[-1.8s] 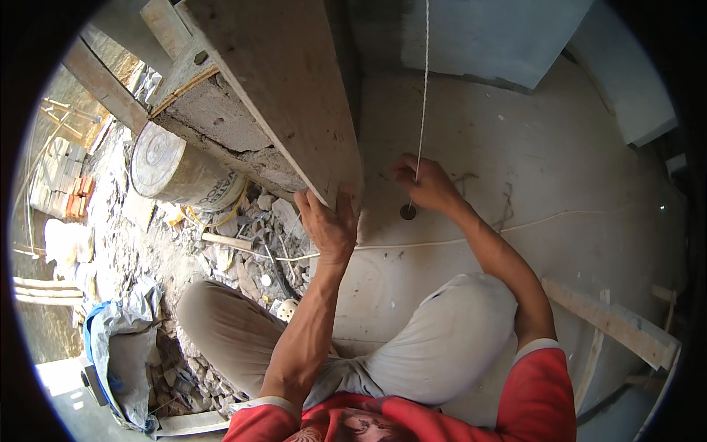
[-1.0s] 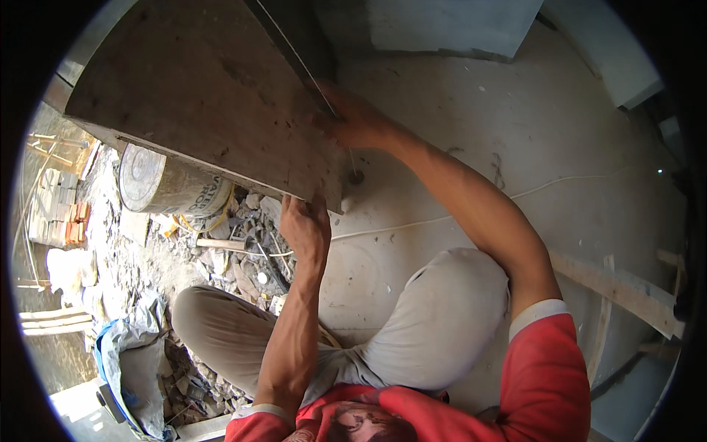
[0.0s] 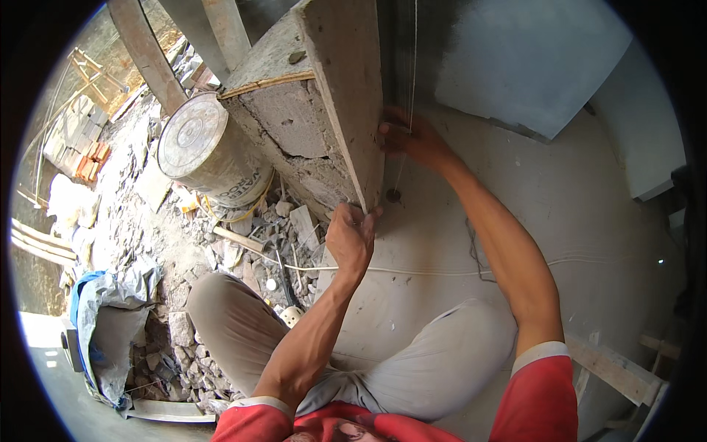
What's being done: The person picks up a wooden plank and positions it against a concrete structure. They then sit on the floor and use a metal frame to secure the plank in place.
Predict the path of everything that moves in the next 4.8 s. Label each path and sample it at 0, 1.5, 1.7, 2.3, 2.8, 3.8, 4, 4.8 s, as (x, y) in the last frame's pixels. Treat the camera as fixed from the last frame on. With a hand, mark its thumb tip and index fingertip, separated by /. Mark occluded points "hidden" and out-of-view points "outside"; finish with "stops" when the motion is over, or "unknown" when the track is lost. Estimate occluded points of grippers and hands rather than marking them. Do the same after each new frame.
wide plywood board: (353, 105) (376, 93) (372, 92) (346, 100) (447, 102) (585, 150) (557, 135) (434, 77)
long plywood plank with a jagged end: (226, 31) (226, 31) (226, 31) (226, 31) (226, 31) (229, 46) (205, 48) (145, 129)
left hand: (375, 212)/(357, 223) (374, 218)/(361, 218) (373, 218)/(360, 218) (357, 250)/(345, 237) (231, 70)/(221, 69) (256, 46)/(220, 38) (221, 48)/(215, 27) (125, 124)/(166, 78)
right hand: (381, 128)/(383, 113) (374, 168)/(385, 128) (371, 167)/(385, 124) (356, 172)/(373, 110) (405, 195)/(404, 151) (468, 219)/(469, 190) (463, 209)/(462, 179) (379, 170)/(399, 115)

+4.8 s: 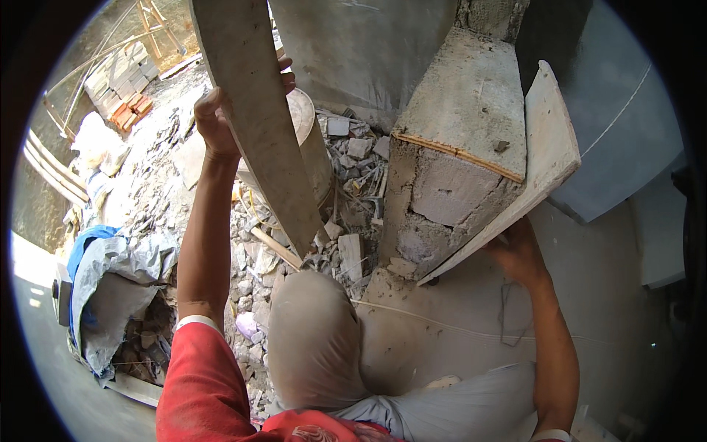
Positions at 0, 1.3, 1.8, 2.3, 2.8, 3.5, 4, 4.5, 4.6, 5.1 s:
wide plywood board: (541, 171) (575, 178) (586, 179) (599, 185) (599, 222) (609, 219) (604, 214) (615, 202) stops
long plywood plank with a jagged end: (260, 116) (223, 141) (180, 223) (119, 220) (201, 258) (206, 258) (227, 255) (239, 253) (236, 251) (238, 236)
left hand: (211, 92)/(272, 57) (212, 131)/(215, 122) (107, 211)/(123, 167) (27, 250)/(42, 214) (200, 269)/(188, 274) (205, 271)/(187, 273) (229, 263)/(206, 266) (230, 253)/(188, 262) (227, 247)/(172, 255) (237, 232)/(159, 235)
right hand: (474, 242)/(495, 190) (490, 249)/(492, 220) (499, 252)/(503, 222) (511, 253)/(521, 229) (528, 254)/(540, 231) (531, 249)/(541, 229) (531, 246)/(547, 226) unknown

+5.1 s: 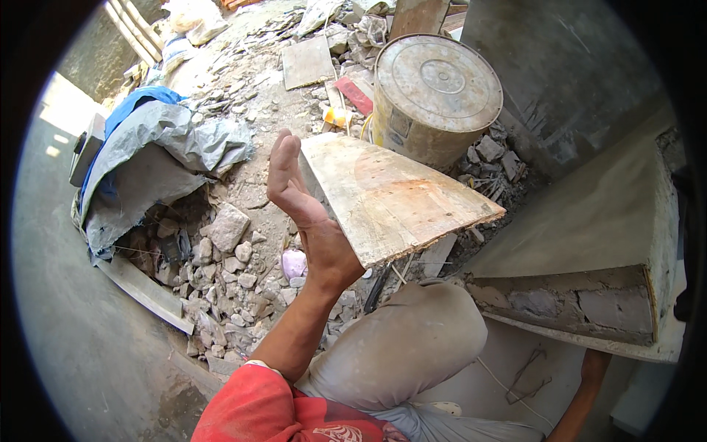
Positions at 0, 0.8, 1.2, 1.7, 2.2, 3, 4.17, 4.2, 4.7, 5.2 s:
wide plywood board: (650, 350) (646, 354) (665, 334) (669, 336) hidden (638, 331) (612, 310) (612, 310) (613, 313) (617, 317)
long plywood plank with a jagged end: (389, 197) (372, 245) (361, 236) (326, 143) (513, 122) (582, 165) (562, 107) (563, 107) (568, 103) (565, 109)
left hand: (404, 197)/(283, 139) (328, 259)/(302, 229) (312, 160)/(323, 165) (192, 39)/(207, 31) (525, 155)/(522, 129) (519, 255)/(540, 237) (534, 261)/(527, 248) (534, 260)/(527, 248) (537, 265)/(534, 250) (537, 263)/(538, 250)
right hand: (595, 335)/(605, 324) (592, 335)/(601, 326) (585, 334)/(597, 321) (577, 338)/(593, 320) (591, 346)/(602, 335) (564, 335)/(586, 311) (583, 331)/(604, 288) stops

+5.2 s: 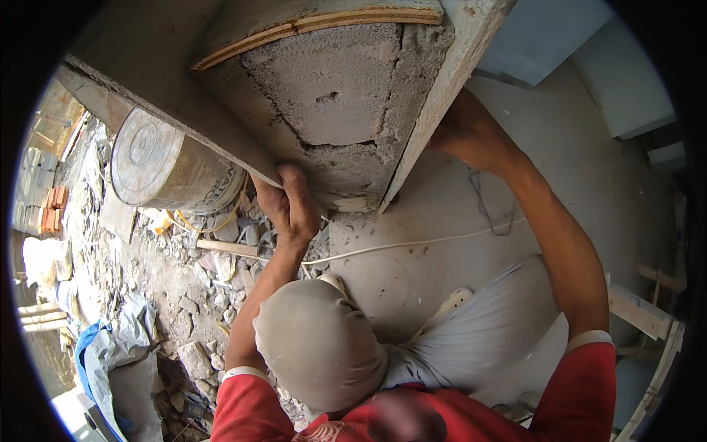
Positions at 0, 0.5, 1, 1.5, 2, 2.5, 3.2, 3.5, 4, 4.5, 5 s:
wide plywood board: (451, 77) outside outside outside (455, 32) (443, 26) (483, 3) outside outside (471, 3) (481, 1)
long plywood plank with a jagged end: (160, 72) (160, 52) (177, 46) (172, 47) (167, 64) (193, 59) (79, 83) hidden (78, 92) (240, 19) (246, 21)
left hand: (283, 169)/(284, 154) (289, 171)/(267, 144) (289, 171)/(276, 150) (291, 176)/(274, 145) (247, 177)/(266, 143) (275, 184)/(268, 135) (211, 186)/(228, 160) (174, 171)/(209, 138) (185, 157)/(211, 132) (248, 130)/(261, 129) (251, 127)/(269, 127)
right hand: (409, 147)/(407, 77) (408, 147)/(408, 79) (417, 151)/(409, 78) (410, 150)/(407, 78) (413, 148)/(410, 74) (421, 151)/(416, 71) (405, 153)/(398, 81) (397, 151)/(399, 84) (404, 158)/(391, 72) (427, 158)/(409, 85) (424, 152)/(412, 88)

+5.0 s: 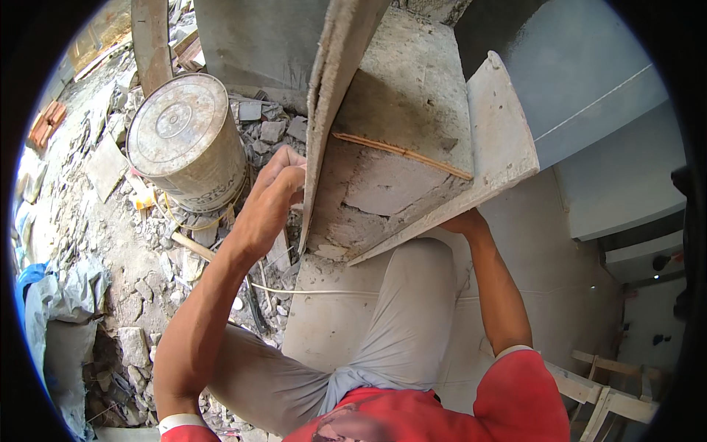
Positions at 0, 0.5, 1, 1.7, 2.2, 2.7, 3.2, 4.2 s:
long plywood plank with a jagged end: (335, 77) (294, 91) (251, 78) (233, 74) (259, 70) (350, 91) (355, 97) (359, 90)
U-shaped metal rod clamp: (447, 290) (447, 290) (447, 290) (451, 287) (526, 260) (575, 290) (351, 254) (220, 322)
left hand: (302, 167)/(311, 171) (293, 156)/(307, 143) (270, 160)/(294, 157) (255, 170)/(277, 172) (267, 167)/(287, 162) (309, 162)/(311, 176) (311, 167)/(318, 162) (301, 142)/(318, 170)
right hand: (409, 227)/(415, 174) (405, 227)/(418, 156) (441, 217)/(456, 167) (439, 306)/(442, 302) (553, 237)/(549, 241) (665, 312)/(661, 301) (516, 427)/(544, 360) (346, 297)/(349, 282)

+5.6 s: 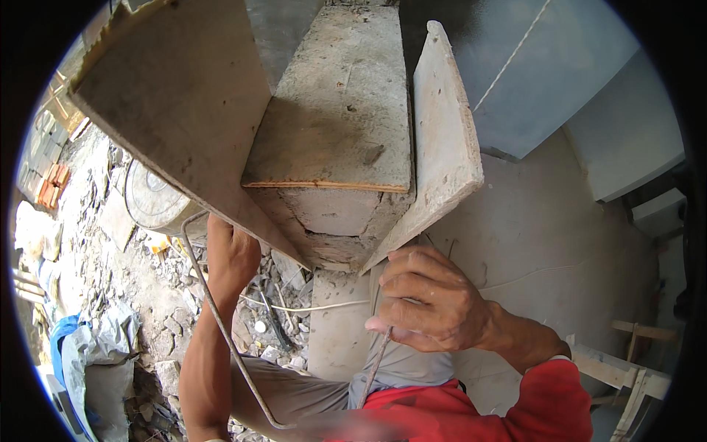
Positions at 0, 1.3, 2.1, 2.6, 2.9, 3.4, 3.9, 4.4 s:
long plywood plank with a jagged end: (193, 122) (228, 117) (163, 121) (163, 123) (187, 130) (233, 126) (205, 133) (154, 127)
U-shaped metal rod clamp: (241, 365) (298, 347) (273, 351) (271, 348) (285, 353) (296, 347) (280, 348) (259, 351)
left hand: (247, 202)/(255, 207) (252, 207)/(262, 205) (250, 210)/(249, 215) (247, 206)/(246, 208) (252, 206)/(256, 209) (253, 203)/(261, 198) (253, 207)/(257, 204) (241, 213)/(240, 215)
right hand: (377, 330)/(389, 316) (411, 286)/(408, 276) (406, 284)/(404, 271) (413, 288)/(401, 278) (419, 281)/(406, 268) (428, 275)/(412, 269) (459, 256)/(448, 254) (408, 211)/(394, 227)

